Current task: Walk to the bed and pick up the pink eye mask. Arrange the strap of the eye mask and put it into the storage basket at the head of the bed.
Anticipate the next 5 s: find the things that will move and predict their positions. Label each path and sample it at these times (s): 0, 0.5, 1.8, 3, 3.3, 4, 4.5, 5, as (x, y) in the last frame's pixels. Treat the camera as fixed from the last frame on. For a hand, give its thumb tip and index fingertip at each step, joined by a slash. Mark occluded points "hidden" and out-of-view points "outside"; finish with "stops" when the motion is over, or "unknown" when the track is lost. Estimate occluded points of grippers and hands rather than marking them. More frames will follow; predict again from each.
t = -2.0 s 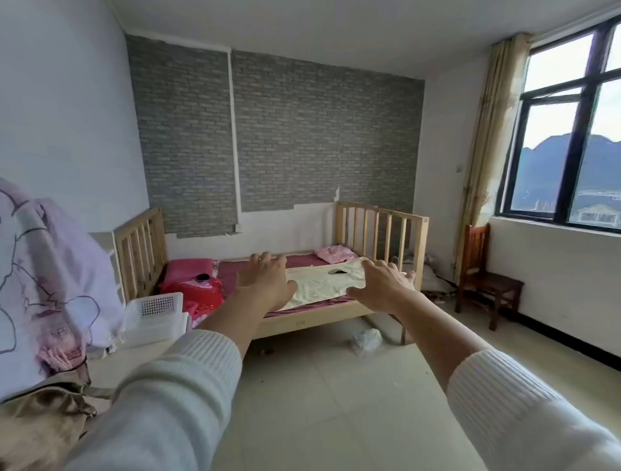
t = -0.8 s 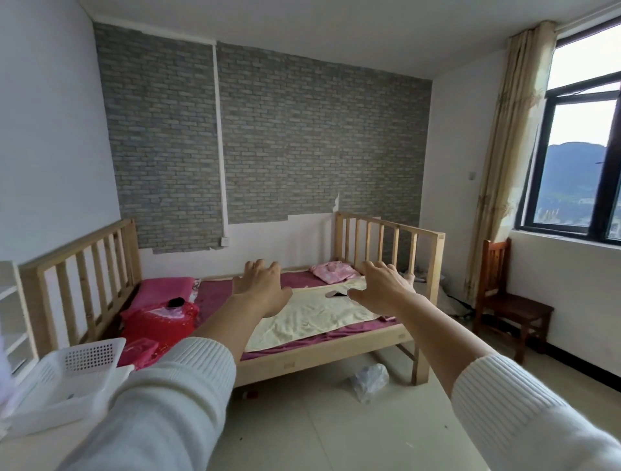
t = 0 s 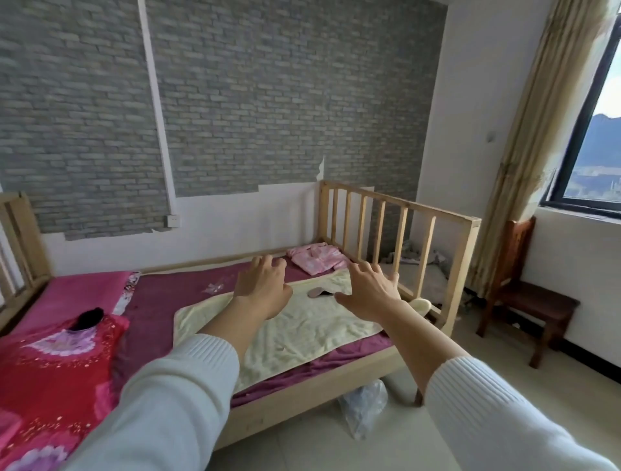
pink eye mask with black strap: (319, 292) (319, 292) (319, 292) (338, 246) (334, 240) (326, 230) (335, 231) (338, 233)
left hand: (286, 282)/(281, 267) (324, 244)/(320, 236) (320, 302)/(316, 295) (336, 240)/(335, 240) (333, 236)/(330, 236) (323, 227)/(322, 227) (332, 228)/(331, 226) (335, 224)/(334, 229)
right hand: (334, 293)/(348, 263) (350, 251)/(356, 236) (330, 299)/(328, 293) (347, 247)/(347, 249) (351, 239)/(354, 238) (350, 238)/(346, 243) (344, 223)/(342, 217) (339, 233)/(338, 230)

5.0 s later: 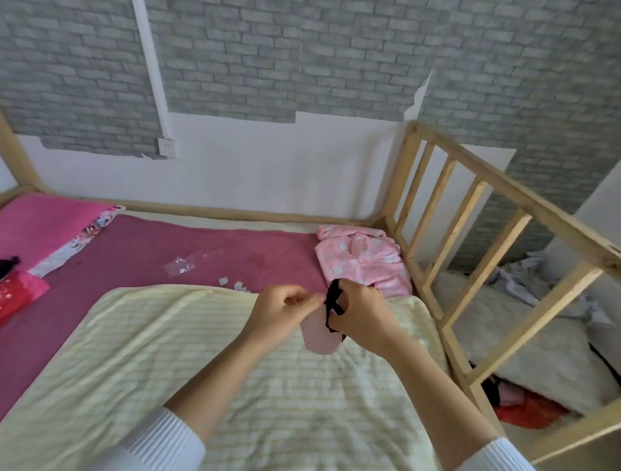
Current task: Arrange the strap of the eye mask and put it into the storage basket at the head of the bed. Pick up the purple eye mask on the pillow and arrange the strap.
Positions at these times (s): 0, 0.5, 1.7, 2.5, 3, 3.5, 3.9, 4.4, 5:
pink eye mask with black strap: (321, 327) (210, 383) hidden hidden hidden hidden hidden hidden hidden
purple eye mask with black back and strap: (6, 266) (6, 266) (6, 266) (6, 266) (6, 266) (6, 266) (6, 266) (6, 266) outside
left hand: (322, 295)/(319, 306) (153, 356)/(156, 374) unknown
right hand: (333, 318)/(332, 307) (232, 365)/(222, 370) unknown

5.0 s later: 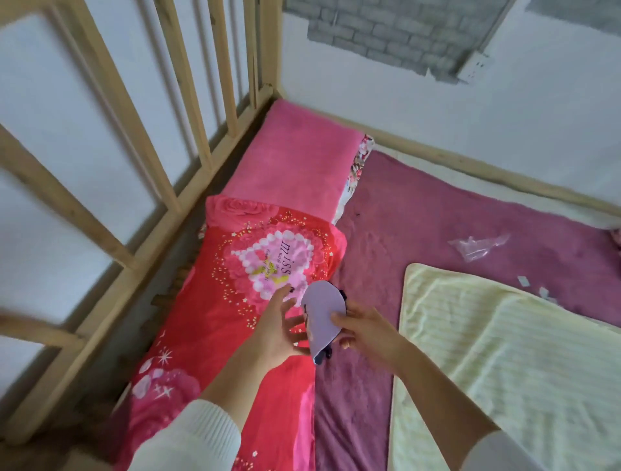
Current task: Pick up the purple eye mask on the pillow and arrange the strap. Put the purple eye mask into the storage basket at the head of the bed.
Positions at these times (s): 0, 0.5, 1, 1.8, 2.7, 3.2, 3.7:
purple eye mask with black back and strap: (323, 319) (387, 414) outside outside outside outside outside
left hand: (296, 285)/(309, 301) (394, 436)/(387, 398) outside outside outside unknown
right hand: (329, 316)/(323, 315) (419, 436)/(419, 430) outside outside outside outside outside

